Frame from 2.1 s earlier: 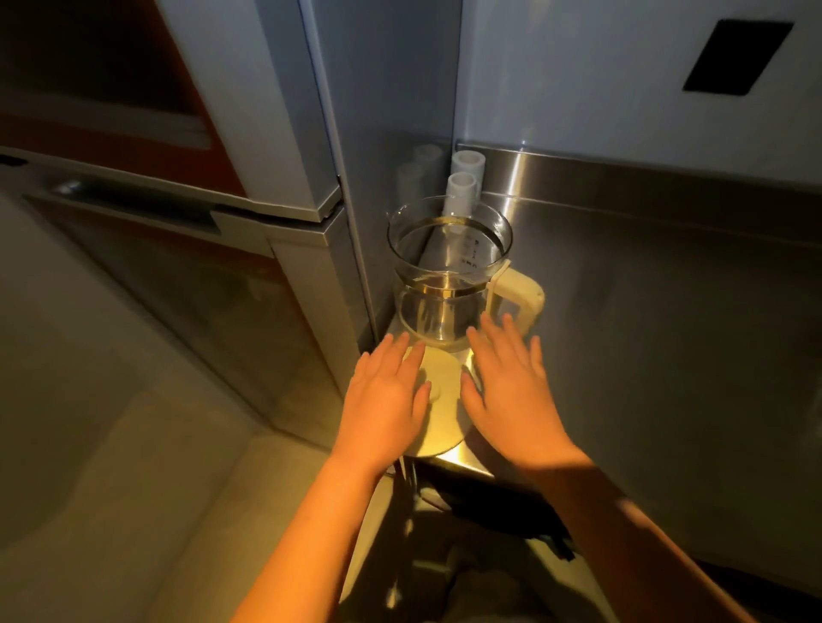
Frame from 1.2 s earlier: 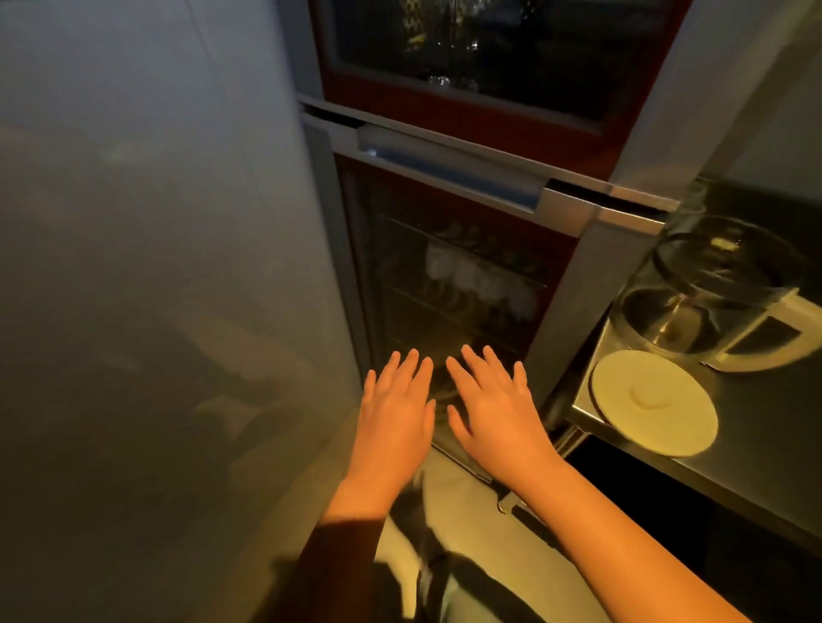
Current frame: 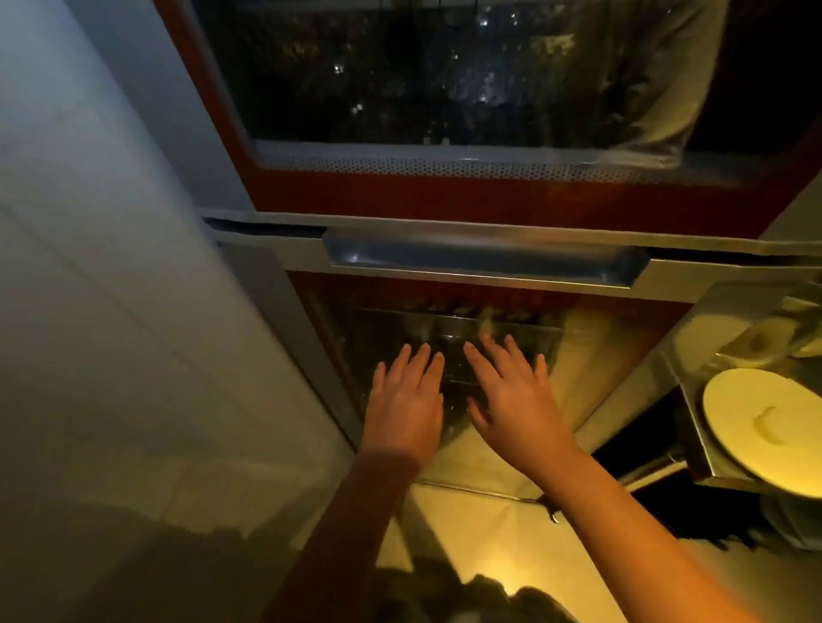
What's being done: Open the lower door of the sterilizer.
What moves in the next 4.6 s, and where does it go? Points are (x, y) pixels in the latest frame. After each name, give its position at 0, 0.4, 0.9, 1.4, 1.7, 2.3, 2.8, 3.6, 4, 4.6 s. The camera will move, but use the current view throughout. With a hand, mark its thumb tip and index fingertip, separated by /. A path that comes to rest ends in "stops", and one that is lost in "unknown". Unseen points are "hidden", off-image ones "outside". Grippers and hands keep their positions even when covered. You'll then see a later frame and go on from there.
lower glass sterilizer door with metal frame: (475, 360) (475, 360) (475, 360) (475, 374) (473, 378) (472, 380) (466, 387) (462, 473) (459, 521) outside
left hand: (439, 378)/(439, 333) (413, 396)/(419, 350) (391, 329)/(400, 293) (372, 384)/(368, 328) (358, 409)/(354, 350) (343, 408)/(341, 351) (341, 405)/(349, 355) (368, 562)/(365, 493) outside/(382, 592) outside
right hand: (464, 388)/(464, 329) (436, 362)/(447, 301) (425, 325)/(427, 267) (377, 316)/(375, 251) (373, 321)/(375, 254) (372, 321)/(378, 256) (377, 356)/(382, 291) (377, 458)/(376, 375) (392, 552)/(404, 449) outside

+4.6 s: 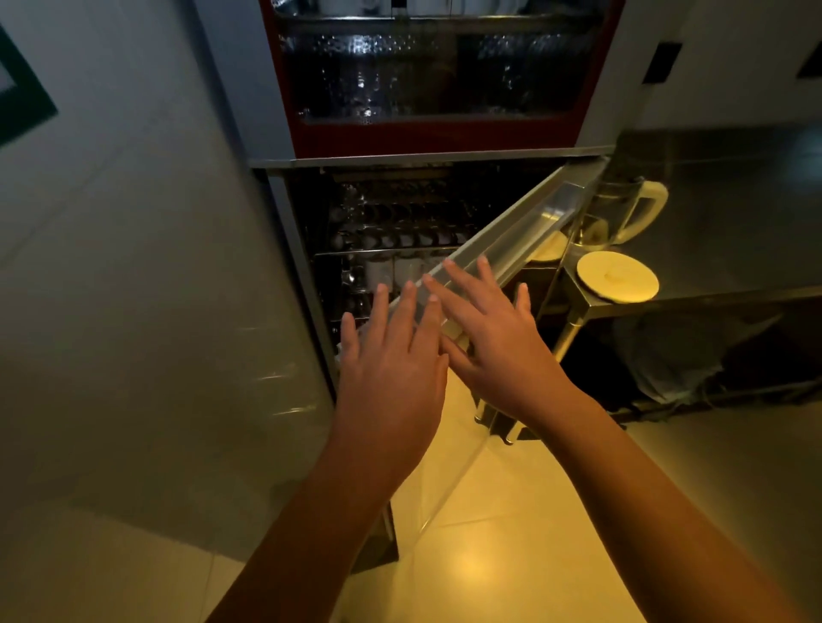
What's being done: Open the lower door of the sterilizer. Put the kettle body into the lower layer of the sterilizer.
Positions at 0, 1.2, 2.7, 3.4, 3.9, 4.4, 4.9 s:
lower glass sterilizer door with metal frame: (469, 353) (542, 383) (628, 421) (633, 438) (593, 282) stops
left hand: (439, 351)/(417, 307) (523, 362)/(527, 295) (723, 392)/(752, 332) (640, 305)/(664, 253) (642, 233)/(663, 188) (668, 175)/(692, 138) (671, 164)/(695, 130)
right hand: (421, 328)/(418, 265) (530, 394)/(502, 355) (794, 429)/(777, 352) (644, 313)/(653, 255) (668, 225)/(662, 180) (677, 189)/(670, 148) (660, 180)/(665, 148)

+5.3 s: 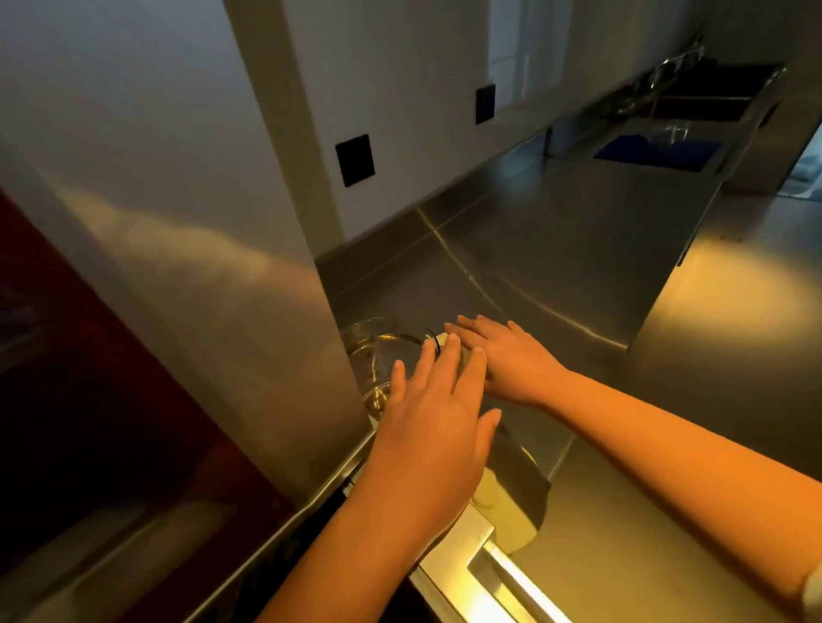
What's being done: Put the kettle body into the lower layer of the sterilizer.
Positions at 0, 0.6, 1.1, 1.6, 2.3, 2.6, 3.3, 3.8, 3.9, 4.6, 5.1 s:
glass kettle body with white handle: (388, 366) (388, 366) (383, 376) (384, 367) (485, 352) (558, 339) (753, 328) hidden hidden hidden hidden
left hand: (495, 389)/(484, 317) (482, 383)/(473, 313) (479, 381)/(470, 320) (477, 386)/(468, 320) (504, 376)/(502, 279) (583, 382)/(532, 256) (491, 372)/(545, 369) (455, 512)/(605, 501) (397, 590)/(570, 551) unknown
right hand: (457, 368)/(441, 317) (442, 365)/(430, 331) (442, 359)/(440, 349) (444, 342)/(446, 339) (553, 304)/(565, 298) (658, 294)/(666, 274) outside outside outside unknown

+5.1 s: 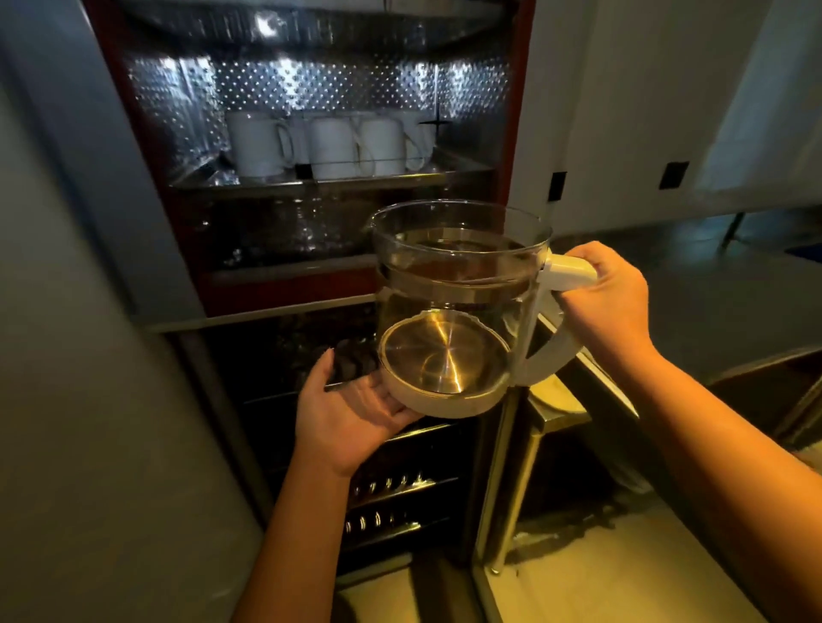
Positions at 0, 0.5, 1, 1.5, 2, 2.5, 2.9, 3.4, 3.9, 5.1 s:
glass kettle body with white handle: (456, 310) (389, 361) (351, 387) (350, 390) (345, 386) (356, 374) (350, 358) (345, 345) (339, 326) (323, 320)
left hand: (340, 346)/(405, 360) (288, 392)/(350, 407) (267, 416)/(324, 430) (274, 415)/(324, 426) (271, 417)/(322, 419) (268, 408)/(308, 416) (279, 385)/(320, 390) (286, 379)/(329, 391) (289, 353)/(332, 368) (289, 349)/(327, 352)
right hand: (544, 273)/(551, 263) (467, 345)/(466, 323) (409, 387)/(411, 363) (400, 386)/(403, 366) (392, 376)/(392, 361) (401, 355)/(405, 348) (390, 341)/(396, 333) (392, 322)/(393, 311) (380, 308)/(380, 296) (347, 318)/(374, 291)

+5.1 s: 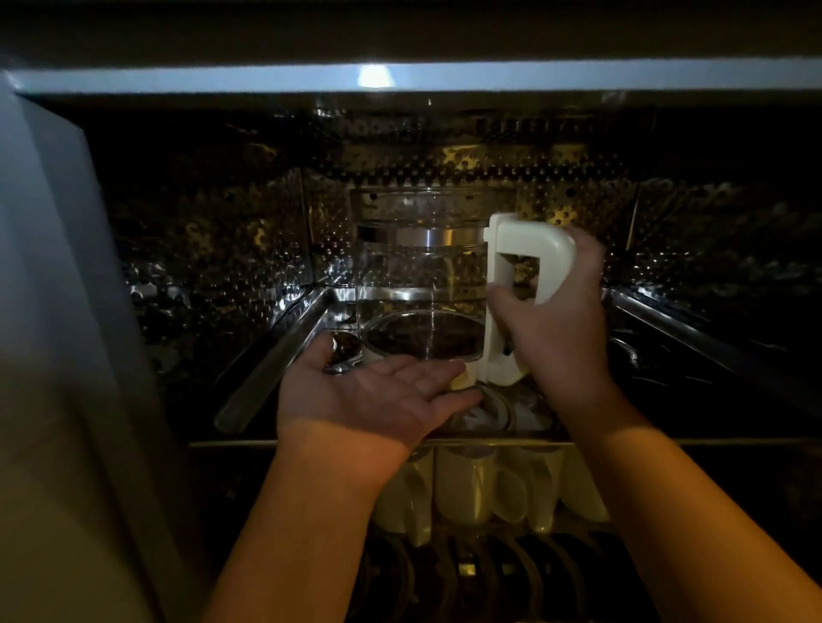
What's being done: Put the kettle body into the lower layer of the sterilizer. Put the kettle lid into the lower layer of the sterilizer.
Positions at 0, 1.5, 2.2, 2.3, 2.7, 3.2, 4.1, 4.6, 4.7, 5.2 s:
glass kettle body with white handle: (426, 285) (455, 306) stops
left hand: (340, 335)/(425, 366) (603, 461)/(537, 331) unknown
right hand: (488, 280)/(563, 219) (706, 559)/(682, 363) unknown

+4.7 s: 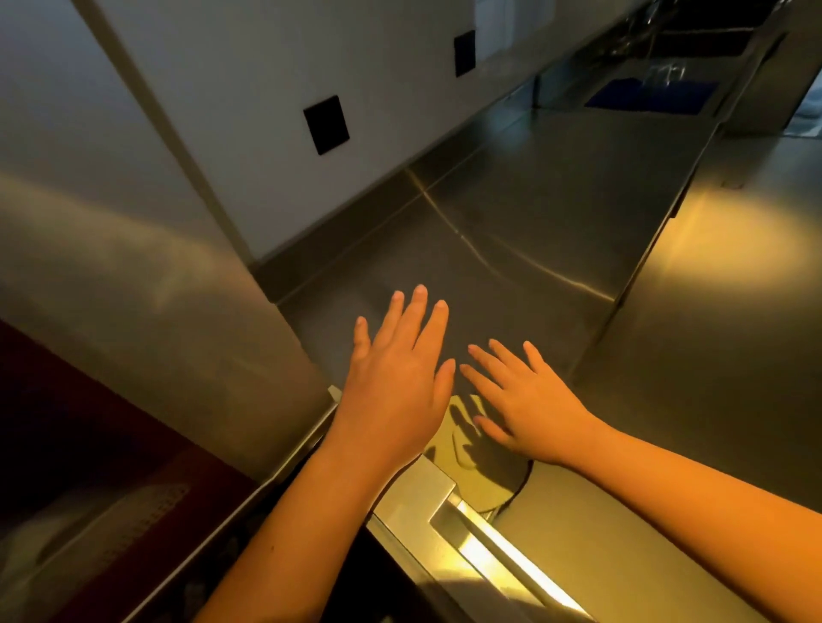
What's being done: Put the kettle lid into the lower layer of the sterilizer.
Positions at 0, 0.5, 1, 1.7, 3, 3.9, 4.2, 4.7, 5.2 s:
round cream kettle lid: (473, 452) (473, 452) (470, 450) (467, 452) (488, 373) (513, 413) (433, 582) outside outside
left hand: (450, 346)/(442, 280) (459, 351)/(453, 286) (455, 348)/(450, 285) (450, 350)/(446, 288) (463, 344)/(458, 278) (491, 428)/(475, 310) outside/(360, 520) outside outside
right hand: (485, 436)/(479, 379) (458, 456)/(448, 400) (461, 465)/(454, 410) (454, 467)/(468, 428) (471, 373)/(479, 351) (480, 412)/(485, 336) (388, 604)/(396, 423) outside outside

